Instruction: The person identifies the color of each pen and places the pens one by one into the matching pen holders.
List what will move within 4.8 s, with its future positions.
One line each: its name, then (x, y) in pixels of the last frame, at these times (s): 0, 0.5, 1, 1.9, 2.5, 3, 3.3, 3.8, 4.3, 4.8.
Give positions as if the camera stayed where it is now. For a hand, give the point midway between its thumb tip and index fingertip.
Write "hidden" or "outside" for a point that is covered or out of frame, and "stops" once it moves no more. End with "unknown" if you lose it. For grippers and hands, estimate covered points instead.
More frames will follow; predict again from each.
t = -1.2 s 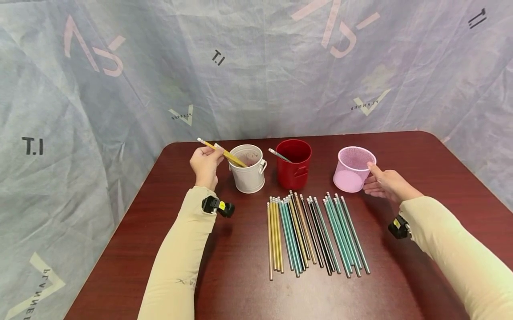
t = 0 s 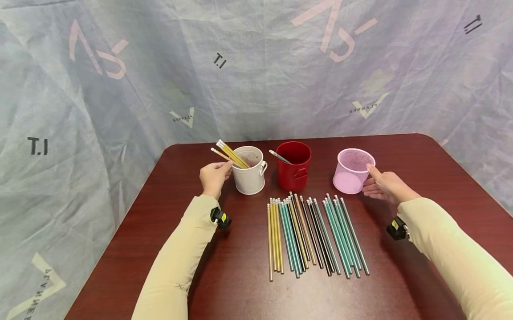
yellow pencil: (270, 242) (270, 242) (270, 242) (257, 226) (254, 189) (225, 138) (213, 132) (225, 151) (227, 157) (228, 159)
left hand: (231, 163) (257, 194) (266, 221) (270, 211) (253, 166) (211, 121) (200, 117) (220, 144) (226, 152) (227, 156)

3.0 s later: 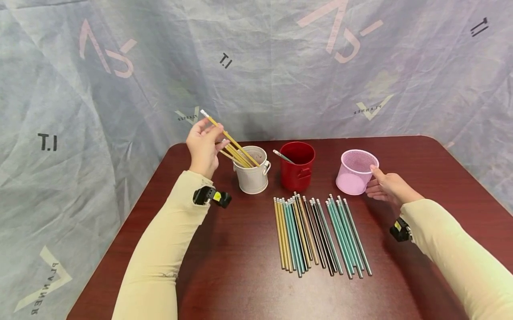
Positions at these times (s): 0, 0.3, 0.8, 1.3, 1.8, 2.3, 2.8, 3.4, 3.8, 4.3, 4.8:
yellow pencil: (230, 138) (218, 131) (230, 150) (231, 157) (232, 159) (237, 164) stops
yellow pencil: (279, 234) (279, 234) (279, 234) (279, 234) (279, 234) (279, 234) (279, 234) (277, 235) (275, 236) (270, 210) (243, 162)
left hand: (216, 120) (205, 116) (225, 143) (230, 151) (231, 156) (244, 172) (275, 217) (274, 227) (272, 230) (273, 205) (245, 161)

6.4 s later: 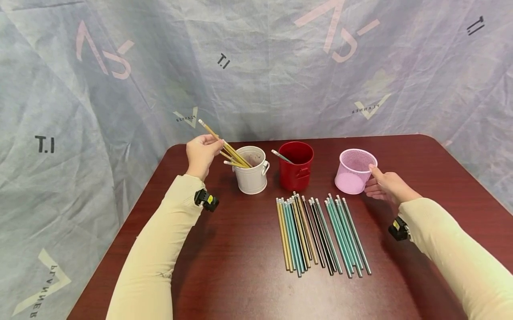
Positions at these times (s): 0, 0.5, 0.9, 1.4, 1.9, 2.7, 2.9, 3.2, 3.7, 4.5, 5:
yellow pencil: (223, 143) (227, 149) (229, 152) (231, 158) (231, 158) (229, 158) (229, 158) (229, 158) (229, 158) (229, 158) hidden
yellow pencil: (282, 235) (282, 235) (282, 235) (282, 235) (282, 235) (282, 235) (282, 235) (282, 235) (278, 235) (271, 200) (251, 150)
left hand: (222, 139) (228, 146) (231, 153) (239, 160) (238, 162) (261, 209) (270, 215) (276, 222) (276, 224) (275, 199) (257, 151)

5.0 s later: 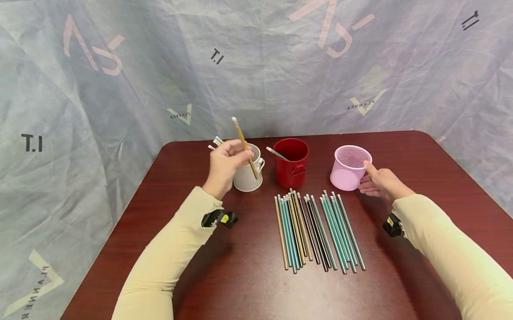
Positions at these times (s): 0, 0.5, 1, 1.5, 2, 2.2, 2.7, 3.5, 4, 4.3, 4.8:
yellow pencil: (245, 148) (214, 123) (208, 127) (220, 142) (230, 148) (233, 152) (231, 152) (229, 151) hidden hidden hidden
yellow pencil: (281, 233) (281, 233) (281, 233) (281, 233) (281, 233) (281, 233) (281, 233) (281, 233) (281, 233) (281, 234) (267, 235)
left hand: (251, 149) (219, 121) (211, 124) (222, 141) (232, 150) (234, 154) (231, 155) (247, 194) (275, 219) (277, 220) (271, 225)

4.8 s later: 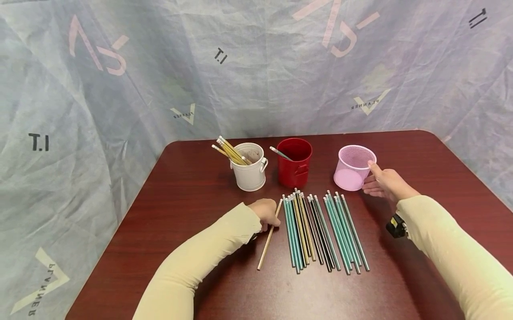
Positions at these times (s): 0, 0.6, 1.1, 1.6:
yellow pencil: (270, 235) (268, 210) (236, 145) (197, 99)
left hand: (274, 225) (278, 207) (242, 142) (203, 94)

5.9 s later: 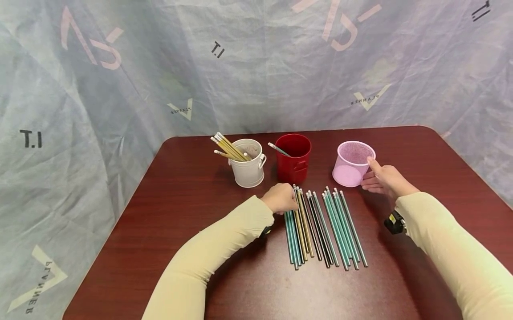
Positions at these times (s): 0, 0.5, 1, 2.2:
yellow pencil: (299, 226) (299, 226) (300, 230) (248, 133)
left hand: (293, 208) (293, 208) (297, 215) (250, 129)

